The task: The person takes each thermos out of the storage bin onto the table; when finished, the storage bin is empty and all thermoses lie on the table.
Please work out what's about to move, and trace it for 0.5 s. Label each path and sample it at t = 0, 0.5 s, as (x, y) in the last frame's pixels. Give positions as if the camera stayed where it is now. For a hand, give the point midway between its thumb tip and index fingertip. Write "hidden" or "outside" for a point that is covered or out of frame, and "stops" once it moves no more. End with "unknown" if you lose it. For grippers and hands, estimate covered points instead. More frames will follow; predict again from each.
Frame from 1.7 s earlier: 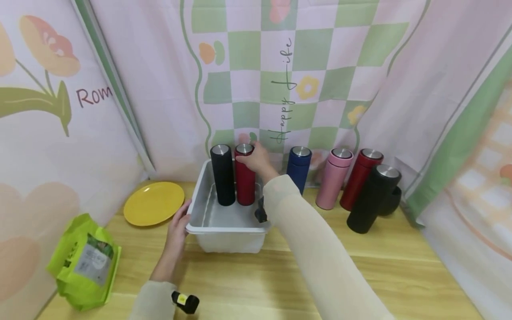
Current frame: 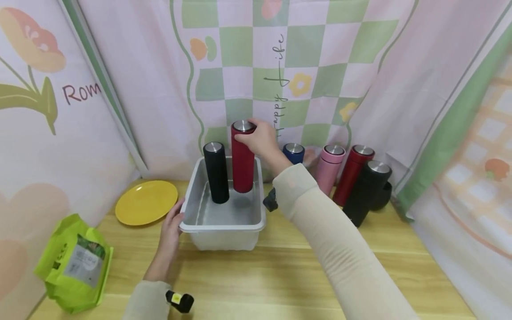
red thermos: (243, 157) (251, 144)
right hand: (253, 127) (264, 107)

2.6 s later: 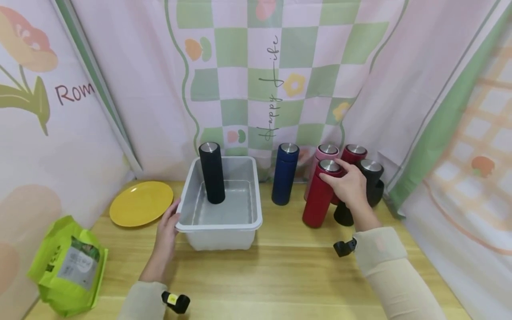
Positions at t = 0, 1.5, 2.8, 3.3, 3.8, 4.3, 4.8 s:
right hand: (340, 165) (344, 166) (316, 147) (279, 139) (244, 137) (224, 139) (217, 145)

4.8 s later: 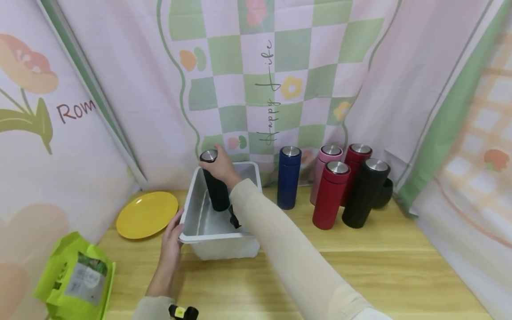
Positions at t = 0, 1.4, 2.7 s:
black thermos: (215, 181) (220, 177) (254, 151)
right hand: (218, 153) (221, 148) (259, 113)

